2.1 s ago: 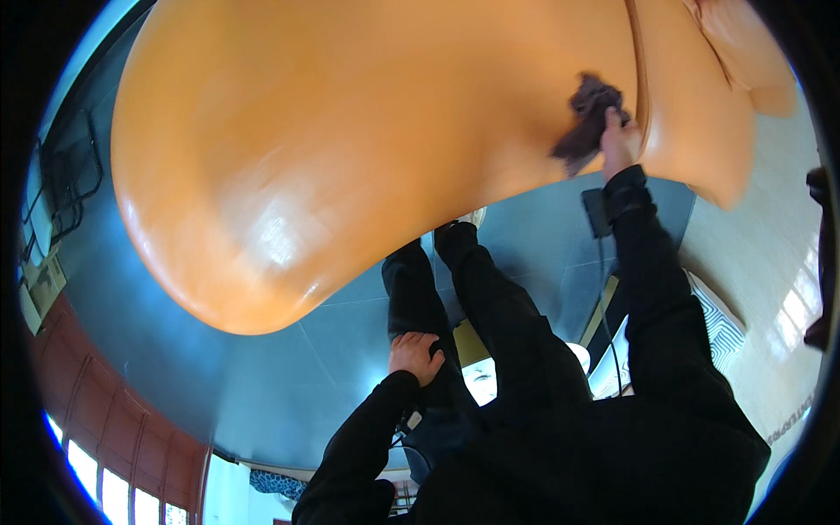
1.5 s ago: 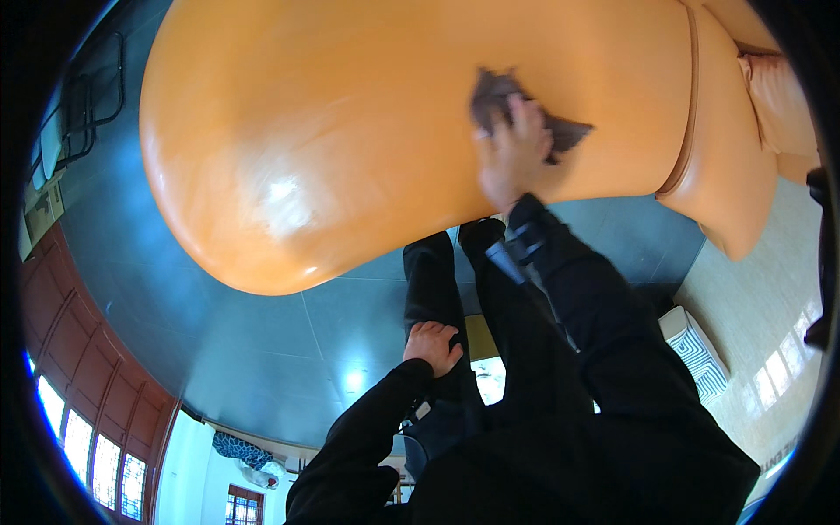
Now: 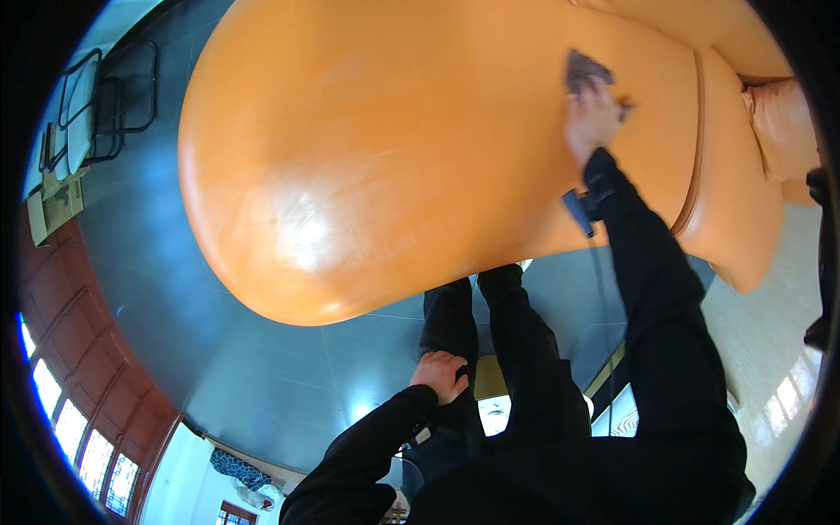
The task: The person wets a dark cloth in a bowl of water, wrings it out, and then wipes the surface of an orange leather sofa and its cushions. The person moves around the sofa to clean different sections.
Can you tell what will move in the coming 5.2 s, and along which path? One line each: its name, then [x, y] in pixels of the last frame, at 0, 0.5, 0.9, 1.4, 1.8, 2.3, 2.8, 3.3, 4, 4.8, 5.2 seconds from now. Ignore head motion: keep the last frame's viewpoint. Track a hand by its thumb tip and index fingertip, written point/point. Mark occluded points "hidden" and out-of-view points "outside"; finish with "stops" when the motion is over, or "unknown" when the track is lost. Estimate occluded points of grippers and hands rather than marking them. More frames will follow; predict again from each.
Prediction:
dark brown cloth: [591, 79] [365, 217] [367, 215] [617, 84] [661, 107] [656, 107] [660, 112] [671, 105] [438, 85] [652, 24] [688, 59]
orange leather cushion: hidden outside outside outside outside outside outside [281, 187] [298, 178] [288, 196] [294, 201]
left hand: [465, 378]/[462, 361] [457, 372]/[454, 356] [451, 362]/[449, 348] [485, 283]/[476, 269] unknown
right hand: [571, 98]/[581, 84] [359, 260]/[349, 240] [383, 228]/[373, 222] [633, 112]/[625, 93] [666, 136]/[666, 117] [659, 137]/[661, 116] [665, 140]/[662, 117] [667, 120]/[669, 110] [409, 126]/[394, 119] [645, 40]/[642, 29] [679, 53]/[679, 53]

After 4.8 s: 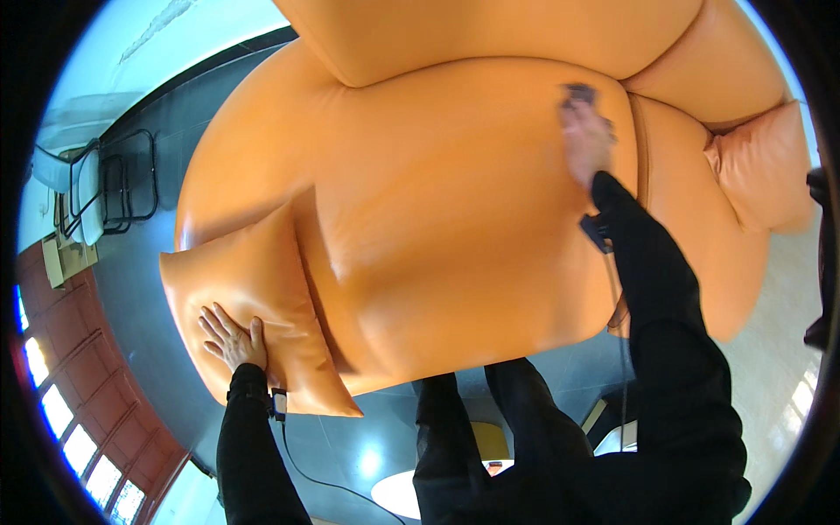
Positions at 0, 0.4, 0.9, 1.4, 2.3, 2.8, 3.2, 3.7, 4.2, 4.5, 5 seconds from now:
dark brown cloth: [581, 100] [640, 120] [434, 85] [328, 141] [473, 67] [334, 99] [456, 69] [641, 103] [609, 72] [496, 54] [446, 68]
orange leather cushion: [256, 315] [260, 318] [265, 313] [255, 314] [254, 312] [250, 318] [247, 322] [246, 322] [245, 322] [245, 317] [236, 319]
right hand: [573, 124]/[571, 110] [628, 117]/[630, 115] [401, 110]/[399, 99] [340, 181]/[326, 178] [432, 84]/[438, 80] [339, 137]/[330, 129] [474, 74]/[475, 69] [650, 115]/[656, 114] [600, 74]/[611, 78] [480, 79]/[492, 67] [453, 89]/[459, 68]

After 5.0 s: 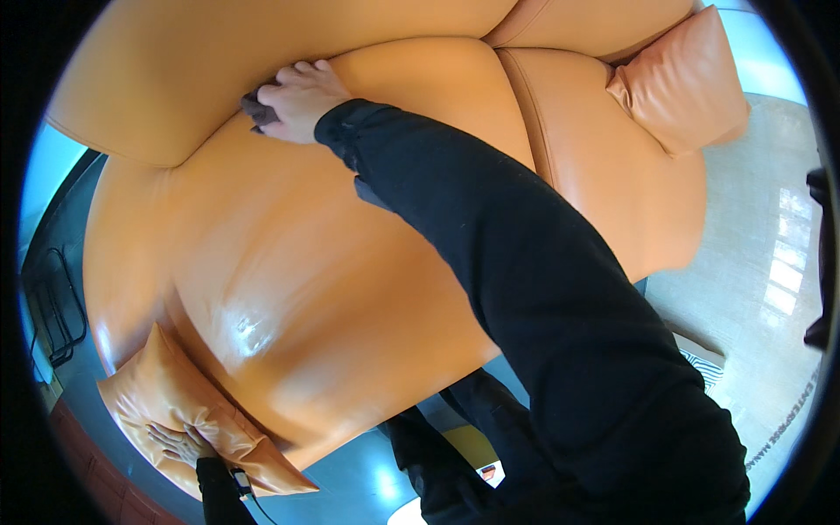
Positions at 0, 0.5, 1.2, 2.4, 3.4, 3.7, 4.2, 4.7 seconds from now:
dark brown cloth: [260, 108] [459, 32] [522, 103] hidden [509, 317] [512, 326] [473, 164] [382, 134]
right hand: [272, 127]/[275, 100] [455, 41]/[471, 24] [515, 110]/[523, 102] [473, 45]/[483, 40] [505, 334]/[513, 321] [502, 341]/[510, 326] [468, 179]/[478, 161] [365, 155]/[385, 135]

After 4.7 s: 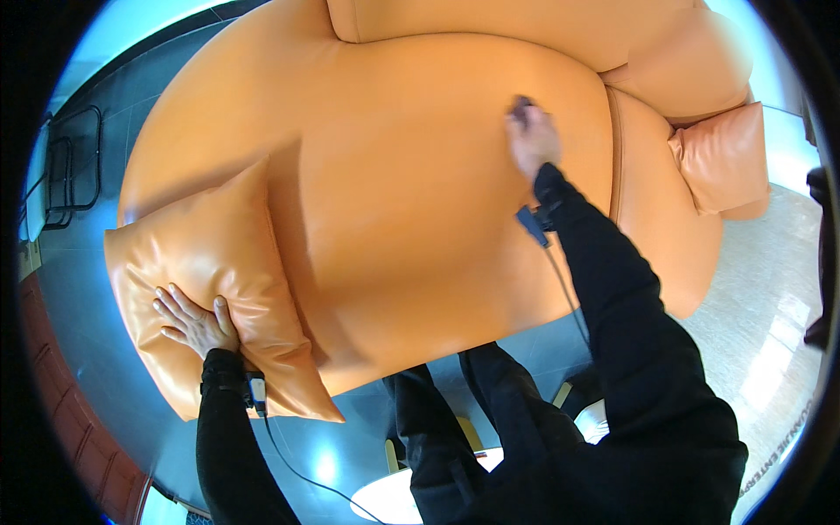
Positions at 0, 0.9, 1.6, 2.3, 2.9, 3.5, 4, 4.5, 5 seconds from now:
dark brown cloth: [522, 110] [484, 112] [408, 82] [367, 308] [452, 233] [583, 229] [466, 329] [523, 307] [570, 270]
orange leather cushion: [217, 295] [211, 300] [215, 298] [215, 300] [214, 294] [211, 297] [205, 296] [192, 294] [176, 290]
left hand: [215, 293]/[167, 285] [217, 297]/[168, 288] [232, 293]/[179, 284] [231, 294]/[179, 284] [219, 294]/[170, 286] [201, 288]/[159, 279] [190, 281]/[151, 270] [178, 277]/[141, 270] [170, 273]/[134, 272]
right hand: [506, 119]/[520, 112] [478, 129]/[477, 116] [402, 94]/[403, 81] [367, 330]/[364, 327] [455, 234]/[453, 243] [587, 240]/[591, 223] [453, 353]/[455, 342] [531, 307]/[534, 300] [581, 270]/[585, 257]

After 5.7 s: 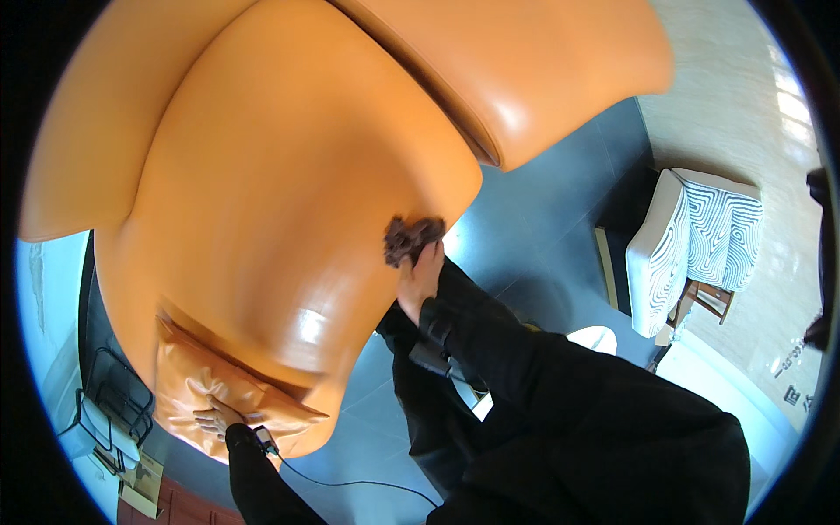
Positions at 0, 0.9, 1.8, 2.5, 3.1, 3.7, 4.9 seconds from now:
dark brown cloth: [412, 239] [493, 164] [388, 298] [421, 206] [332, 132] [207, 328] [143, 221]
orange leather cushion: [226, 396] [225, 401] [231, 398] [238, 388] [196, 376] [228, 315] [239, 304]
left hand: [206, 395]/[193, 412] [219, 397]/[203, 413] [229, 402]/[214, 421] [259, 451]/[266, 430] [220, 466]/[215, 432] [254, 366]/[228, 390] [323, 327]/[279, 322]
right hand: [408, 254]/[434, 226] [487, 162]/[467, 162] [396, 295]/[399, 297] [439, 187]/[436, 193] [355, 117]/[342, 111] [236, 341]/[215, 322] [152, 238]/[141, 201]

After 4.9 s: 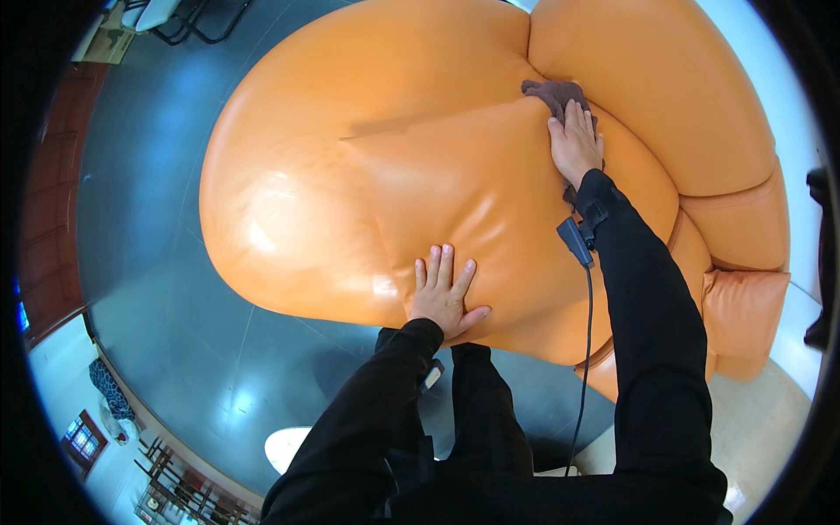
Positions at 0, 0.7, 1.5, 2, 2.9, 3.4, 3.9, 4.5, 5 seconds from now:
dark brown cloth: [562, 105] [420, 209] [418, 159] [416, 166] [504, 143] [544, 87] [463, 120] [470, 93] [533, 111]
orange leather cushion: [472, 210] [486, 216] [492, 217] [505, 217] [487, 213] [490, 217] [495, 221] [485, 206] [495, 212]
left hand: [485, 311]/[468, 261] [485, 308]/[478, 266] [498, 311]/[487, 265] [496, 312]/[484, 268] [486, 313]/[473, 266] [386, 136]/[366, 126] [402, 150]/[374, 171] [393, 156]/[366, 173] [394, 154]/[366, 173]
right hand: [553, 119]/[574, 102] [396, 252]/[387, 223] [408, 150]/[401, 118] [399, 202]/[381, 171] [531, 149]/[522, 119] [505, 119]/[495, 98] [464, 151]/[456, 124] [472, 113]/[471, 102] [536, 118]/[537, 111]

